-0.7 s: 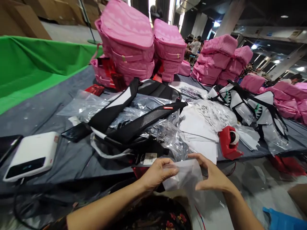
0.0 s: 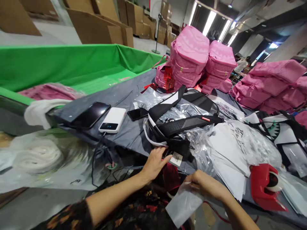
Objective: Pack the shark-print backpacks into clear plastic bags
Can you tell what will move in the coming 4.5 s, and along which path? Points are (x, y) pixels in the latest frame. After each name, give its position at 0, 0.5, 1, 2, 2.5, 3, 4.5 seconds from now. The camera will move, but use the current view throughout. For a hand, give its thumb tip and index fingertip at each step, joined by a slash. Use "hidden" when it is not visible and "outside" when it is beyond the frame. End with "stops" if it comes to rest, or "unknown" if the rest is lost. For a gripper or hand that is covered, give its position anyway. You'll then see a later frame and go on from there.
white tissue paper sheet: (185, 203) (195, 191) (185, 167) (177, 169) (176, 171) (167, 153) (181, 167)
black hang tag with barcode: (175, 158) (161, 174) (163, 172) (165, 168) (164, 167) (165, 168) hidden
left hand: (169, 154)/(168, 149) (171, 156)/(170, 158) unknown
right hand: (184, 181)/(188, 192) (191, 175)/(197, 183) (171, 143)/(177, 153) (174, 144)/(174, 153) (175, 144)/(174, 147) (169, 141)/(169, 146) (169, 150)/(167, 149)

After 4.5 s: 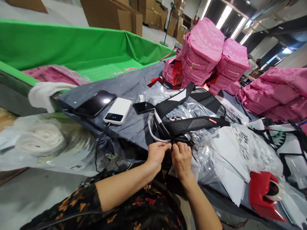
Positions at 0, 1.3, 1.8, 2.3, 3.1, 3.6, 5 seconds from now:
white tissue paper sheet: (185, 167) hidden hidden hidden (181, 176) (181, 177) (177, 183)
right hand: (173, 149)/(172, 147) (252, 191)/(244, 192) (283, 210)/(281, 217) (241, 180)/(236, 189) (178, 145)/(178, 149) (180, 150)/(177, 153) (172, 144)/(170, 149)

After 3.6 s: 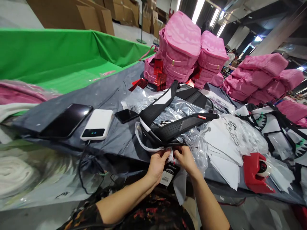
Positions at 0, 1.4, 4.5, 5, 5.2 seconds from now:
black and white backpack: (174, 115) (177, 116) (174, 124) (176, 121) (180, 120)
white tissue paper sheet: (179, 179) (176, 186) hidden hidden hidden
left hand: (171, 149)/(172, 148) (158, 149)/(158, 150) (156, 85)/(154, 87) (167, 67)/(164, 73) (182, 53)/(174, 56)
right hand: (174, 151)/(172, 155) (165, 147)/(164, 152) (159, 91)/(161, 98) (164, 84)/(163, 77) (179, 80)/(175, 79)

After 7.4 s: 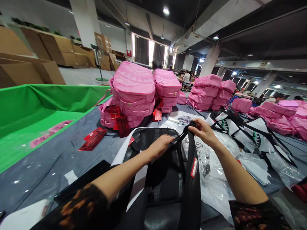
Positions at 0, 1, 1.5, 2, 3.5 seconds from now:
black and white backpack: (161, 179) (152, 180) (152, 180) (152, 180) (153, 182)
left hand: (171, 143)/(176, 145) (151, 218)/(156, 197) unknown
right hand: (190, 127)/(192, 125) (167, 212)/(163, 196) (147, 210)/(147, 209) outside (174, 167)/(170, 161)

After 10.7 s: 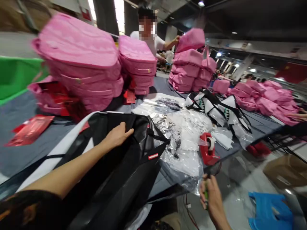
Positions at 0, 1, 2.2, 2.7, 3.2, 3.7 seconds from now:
black and white backpack: (108, 166) (105, 168) (98, 174) stops
green lighter: (206, 194) (178, 191) (152, 141) stops
left hand: (134, 130)/(131, 128) (136, 161)/(133, 145) (137, 137)/(128, 124) stops
right hand: (207, 178)/(201, 179) (174, 201)/(167, 186) (143, 140)/(144, 143) (143, 140)/(144, 143) (142, 142)/(143, 144) (143, 143)/(143, 144)

